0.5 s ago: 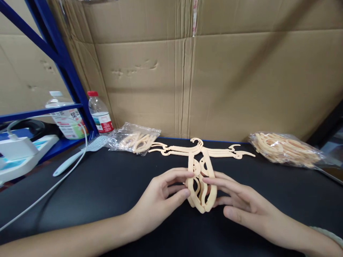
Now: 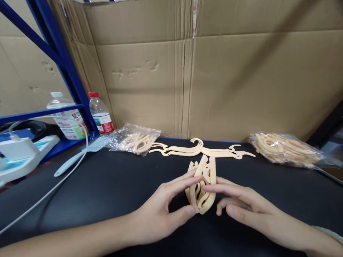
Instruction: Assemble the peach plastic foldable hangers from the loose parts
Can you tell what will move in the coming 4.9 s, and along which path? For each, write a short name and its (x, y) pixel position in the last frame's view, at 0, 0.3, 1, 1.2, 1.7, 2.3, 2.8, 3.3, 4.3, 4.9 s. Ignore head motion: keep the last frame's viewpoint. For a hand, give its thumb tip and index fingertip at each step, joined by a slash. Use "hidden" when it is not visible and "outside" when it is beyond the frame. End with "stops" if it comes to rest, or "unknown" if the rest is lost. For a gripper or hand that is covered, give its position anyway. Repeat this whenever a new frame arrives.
peach plastic foldable hanger: (204, 184) (208, 181) (218, 175) (225, 173) (211, 180) (207, 175) stops
folded peach plastic hanger: (193, 187) (193, 187) (193, 187) (196, 180) (191, 173) (186, 171) stops
left hand: (194, 210)/(203, 178) (193, 209)/(203, 178) (188, 216)/(205, 184) (190, 231)/(208, 194) (182, 209)/(203, 185) (181, 216)/(198, 183) (180, 176)/(190, 160) (174, 137)/(176, 133) (171, 156)/(177, 156) (170, 156)/(176, 157)
right hand: (226, 209)/(205, 189) (227, 202)/(206, 183) (230, 181)/(215, 168) (229, 174)/(217, 165) (220, 197)/(207, 176) (218, 191)/(205, 175) (226, 169)/(219, 159) (230, 152)/(226, 151) (230, 155)/(226, 154) (229, 154)/(227, 155)

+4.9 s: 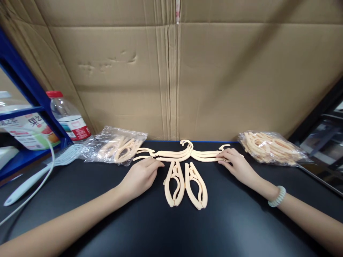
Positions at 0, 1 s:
left hand: (155, 167)/(164, 167) (160, 169)/(160, 153)
right hand: (219, 160)/(217, 160) (228, 157)/(223, 154)

